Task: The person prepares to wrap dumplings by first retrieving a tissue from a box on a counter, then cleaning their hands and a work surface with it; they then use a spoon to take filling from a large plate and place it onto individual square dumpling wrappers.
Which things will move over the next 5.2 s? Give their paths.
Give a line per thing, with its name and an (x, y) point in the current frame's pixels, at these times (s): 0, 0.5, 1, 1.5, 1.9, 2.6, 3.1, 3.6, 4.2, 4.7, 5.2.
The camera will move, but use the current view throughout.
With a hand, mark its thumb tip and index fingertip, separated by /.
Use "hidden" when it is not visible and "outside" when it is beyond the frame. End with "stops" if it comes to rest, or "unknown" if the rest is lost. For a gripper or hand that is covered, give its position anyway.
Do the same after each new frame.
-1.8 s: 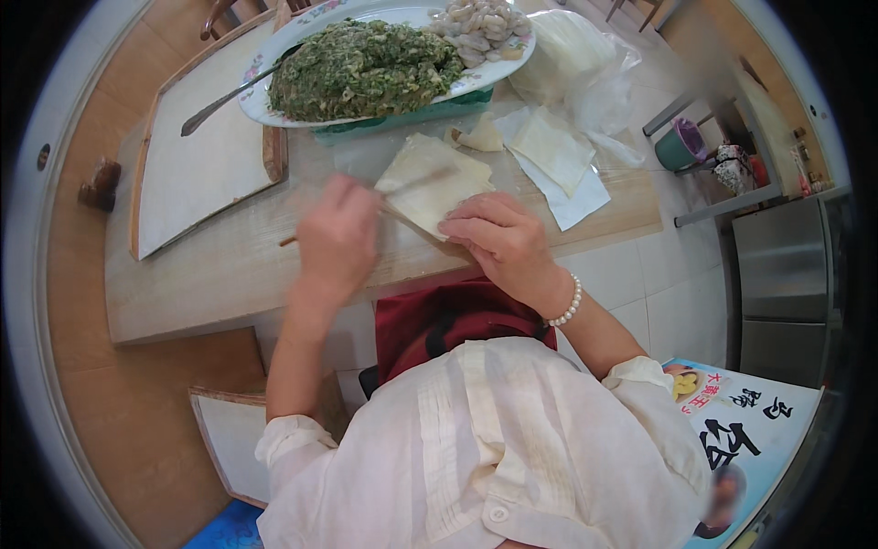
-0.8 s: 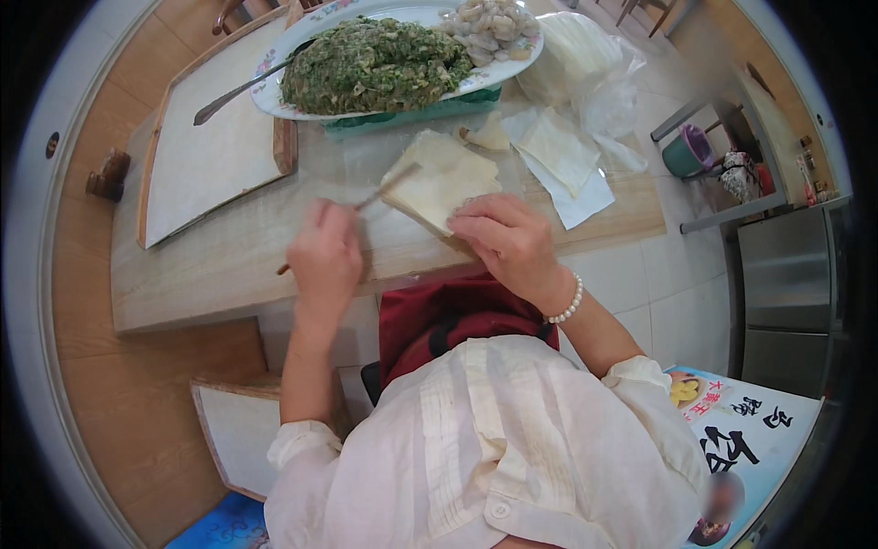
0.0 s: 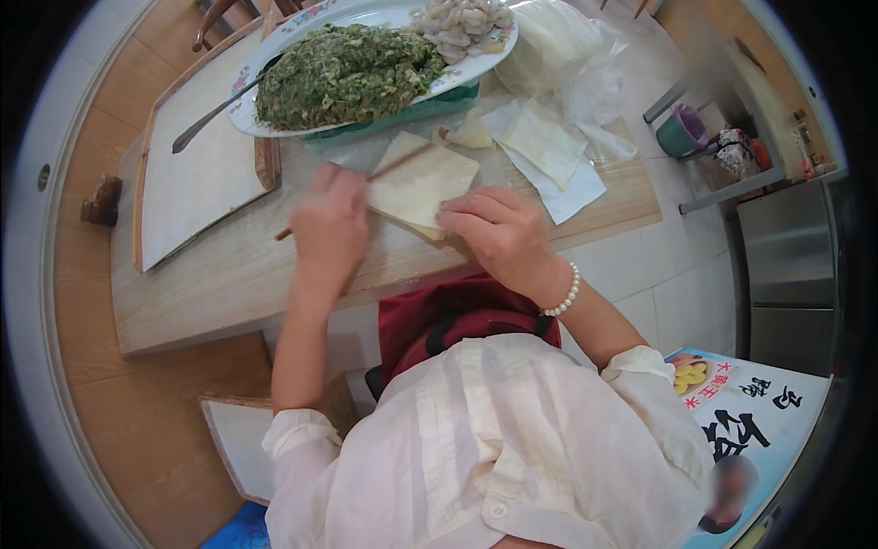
flat wooden filling stick: (357, 185) (350, 194) (357, 179) (346, 189) (384, 216) (361, 165) (349, 165) (388, 190) (373, 241) (334, 211) (336, 222)
left hand: (368, 197)/(371, 194) (346, 200)/(347, 197) (347, 195)/(348, 175) (333, 209)/(336, 189) (369, 213)/(374, 204) (370, 177)/(376, 172) (370, 177)/(375, 169) (379, 183)/(385, 179) (351, 242)/(363, 228) (328, 213)/(329, 203) (348, 231)/(354, 219)
right hand: (461, 230)/(451, 222) (459, 208)/(456, 200) (458, 133)/(454, 141) (470, 170)/(460, 146) (469, 238)/(455, 214) (469, 236)/(452, 219) (468, 238)/(451, 221) (470, 225)/(460, 217) (471, 231)/(448, 228) (465, 221)/(456, 206) (475, 166)/(485, 162)

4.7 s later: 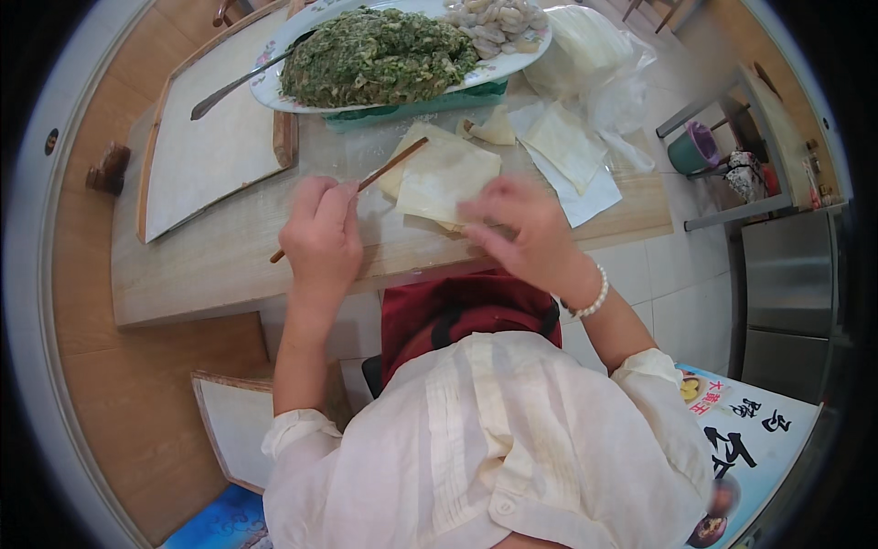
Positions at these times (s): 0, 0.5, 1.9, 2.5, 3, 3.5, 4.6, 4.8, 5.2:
flat wooden filling stick: (354, 191) (354, 202) (381, 203) (377, 190) (395, 186) (368, 198) (382, 155) (413, 184) (368, 185)
square dumpling wrapper: (447, 181) (449, 175) (431, 166) (444, 172) (444, 172) (444, 172) hidden hidden hidden
square dumpling wrapper: (565, 145) (565, 145) (565, 145) (565, 145) (560, 130) (595, 119) (455, 184) (461, 184) (441, 187)
left hand: (347, 192)/(349, 182) (365, 212)/(373, 201) (363, 195)/(375, 182) (375, 199)/(385, 183) (392, 191)/(395, 180) (373, 203)/(371, 197) (401, 169)/(404, 167) (410, 174)/(412, 175) (371, 187)/(375, 185)
right hand: (486, 214)/(479, 198) (499, 161)/(508, 158) (455, 223)/(462, 214) (465, 229)/(464, 221) (557, 159)/(561, 154) (614, 112)/(606, 110) (486, 241)/(466, 223) stops

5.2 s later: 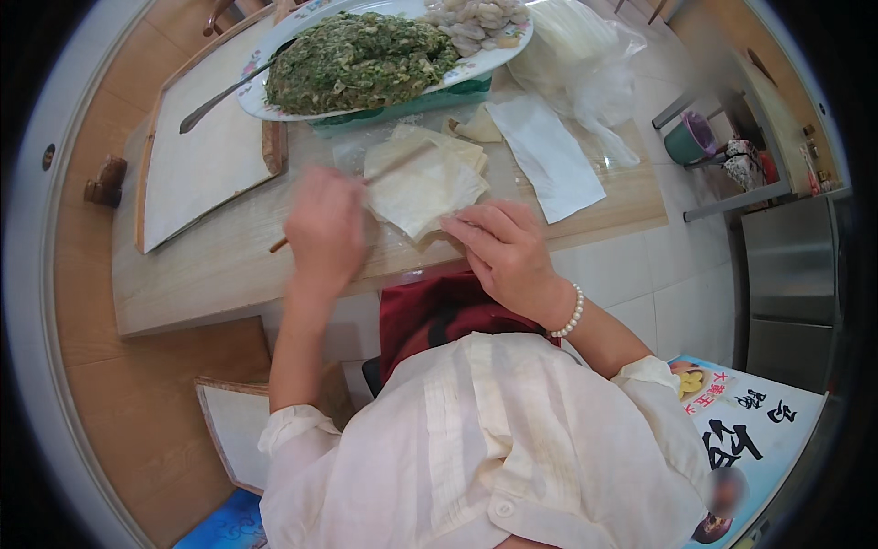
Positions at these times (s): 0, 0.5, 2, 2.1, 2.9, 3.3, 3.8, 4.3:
flat wooden filling stick: (354, 188) (346, 200) (352, 200) (353, 201) (338, 205) (377, 222) (379, 199) (356, 220)
square dumpling wrapper: (423, 187) (417, 188) (442, 187) (441, 187) (428, 161) (422, 163) (437, 169) (440, 171)
left hand: (357, 190)/(361, 188) (348, 198)/(352, 196) (357, 197)/(356, 194) (361, 199)/(360, 196) (351, 213)/(353, 214) (381, 220)/(382, 216) (385, 197)/(387, 196) (348, 214)/(350, 210)
right hand: (474, 240)/(454, 221) (478, 226)/(455, 215) (498, 188)/(475, 179) (498, 191)/(470, 182) (457, 201)/(464, 164) (459, 207)/(466, 171) (465, 212)/(468, 174) (474, 212)/(478, 176)

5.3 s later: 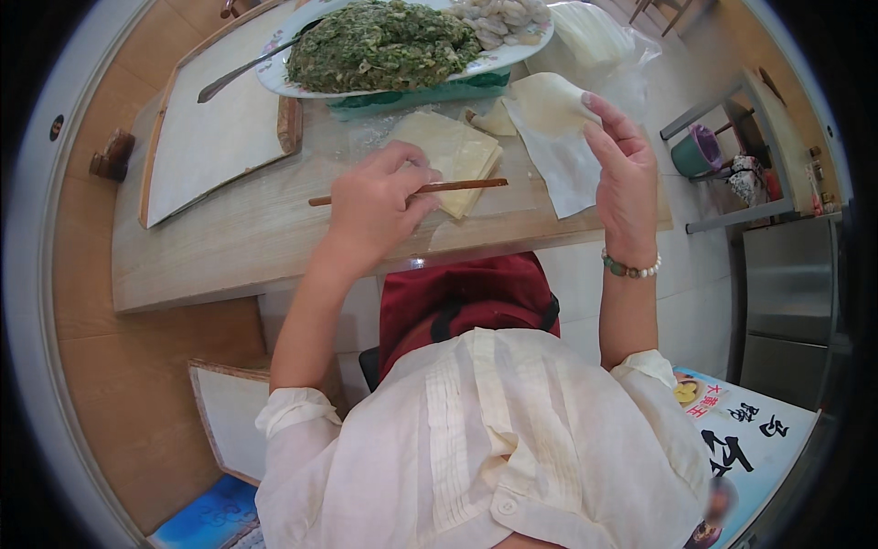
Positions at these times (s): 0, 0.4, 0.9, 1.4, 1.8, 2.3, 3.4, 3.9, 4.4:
flat wooden filling stick: (412, 189) (408, 158) (429, 196) (422, 163) (385, 151) (346, 165) (399, 189) (420, 167) (385, 166)
square dumpling wrapper: (553, 103) (567, 139) (557, 158) (531, 194) (510, 223) (502, 181) (526, 143) (485, 185) (441, 137)
left hand: (426, 198)/(432, 175) (413, 175)/(415, 154) (432, 197)/(437, 185) (436, 174)/(431, 170) (399, 166)/(400, 159) (363, 176)/(364, 174) (405, 198)/(414, 175) (449, 177)/(453, 162) (364, 150)/(393, 132)
right hand: (590, 126)/(588, 96) (598, 132)/(595, 109) (574, 139)/(564, 130) (464, 192)/(462, 171) (462, 194)/(460, 182) (468, 149)/(471, 153) (548, 132)/(535, 121) (499, 151)/(478, 121) (486, 135)/(477, 126)

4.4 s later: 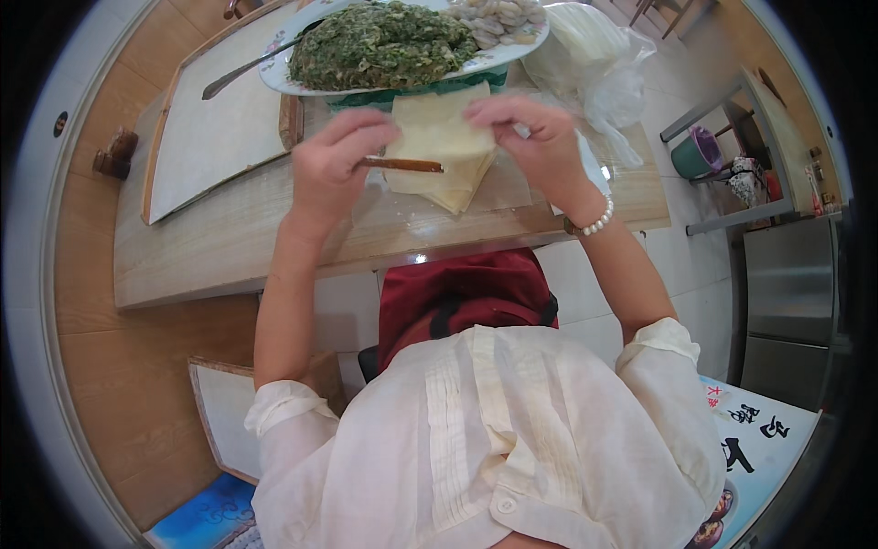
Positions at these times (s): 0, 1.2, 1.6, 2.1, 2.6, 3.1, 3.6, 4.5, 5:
flat wooden filling stick: (384, 163) (392, 192) (391, 211) (364, 187) (376, 181) (355, 180) (398, 159) (419, 124) (395, 136)
square dumpling wrapper: (439, 135) (431, 148) (435, 152) stops
wrapper with brown filling: (491, 115) (491, 115) (491, 115) (491, 115) (490, 114) (512, 102) (451, 150) (465, 157) (460, 151)
left hand: (364, 148)/(393, 130) (398, 197)/(402, 179) (386, 192)/(406, 177) (370, 188)/(380, 157) (386, 179)/(395, 157) (361, 188)/(366, 161) (428, 162)/(421, 151) (433, 132)/(428, 126) (432, 156)/(421, 153)
right hand: (484, 133)/(475, 124) (478, 180)/(464, 167) (486, 185)/(474, 178) (482, 188)/(475, 173) (507, 153)/(496, 134) (527, 114)/(522, 100) (477, 146)/(452, 146) (490, 139)/(469, 151) (508, 143)/(474, 135)

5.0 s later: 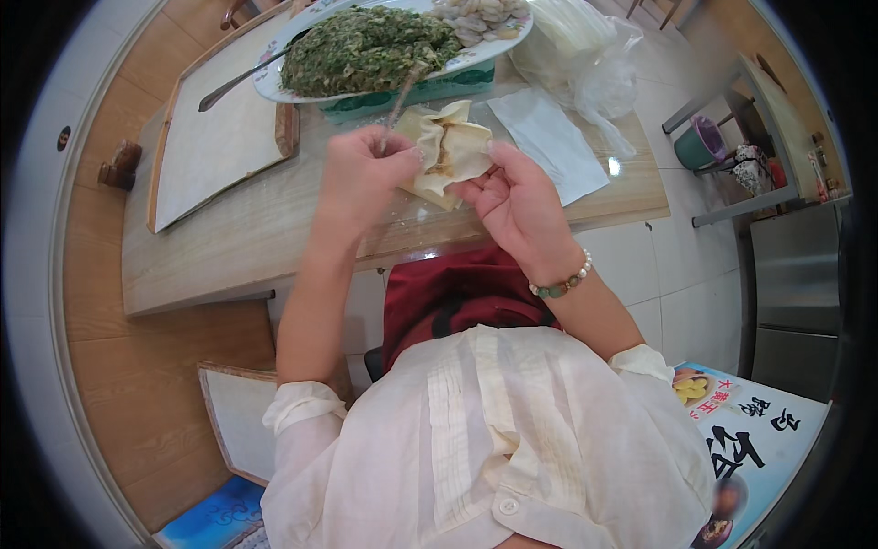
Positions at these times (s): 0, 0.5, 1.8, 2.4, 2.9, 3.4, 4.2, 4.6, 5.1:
flat wooden filling stick: (386, 136) (380, 132) (388, 126) (382, 131) (386, 129) (380, 171) (415, 202) (421, 203) (396, 198)
wrapper with brown filling: (450, 148) (442, 156) (436, 149) (429, 148) (459, 157) (469, 161) (472, 169) (470, 170) (460, 173)
white paper tissue: (551, 143) (551, 143) (572, 137) (605, 161) stops
left hand: (422, 154)/(412, 152) (415, 153)/(408, 148) (396, 138)/(391, 143) (386, 144)/(382, 147) (390, 132)/(381, 128) (375, 180)/(377, 169) (413, 207)/(420, 193) (422, 206)/(430, 189) (396, 201)/(402, 186)
right hand: (497, 137)/(463, 131) (475, 131)/(446, 127) (564, 168)/(569, 137) (463, 113)/(469, 111) (510, 131)/(472, 127) (525, 149)/(481, 133) (529, 164)/(491, 133) (533, 166)/(496, 134) (527, 170)/(486, 143)

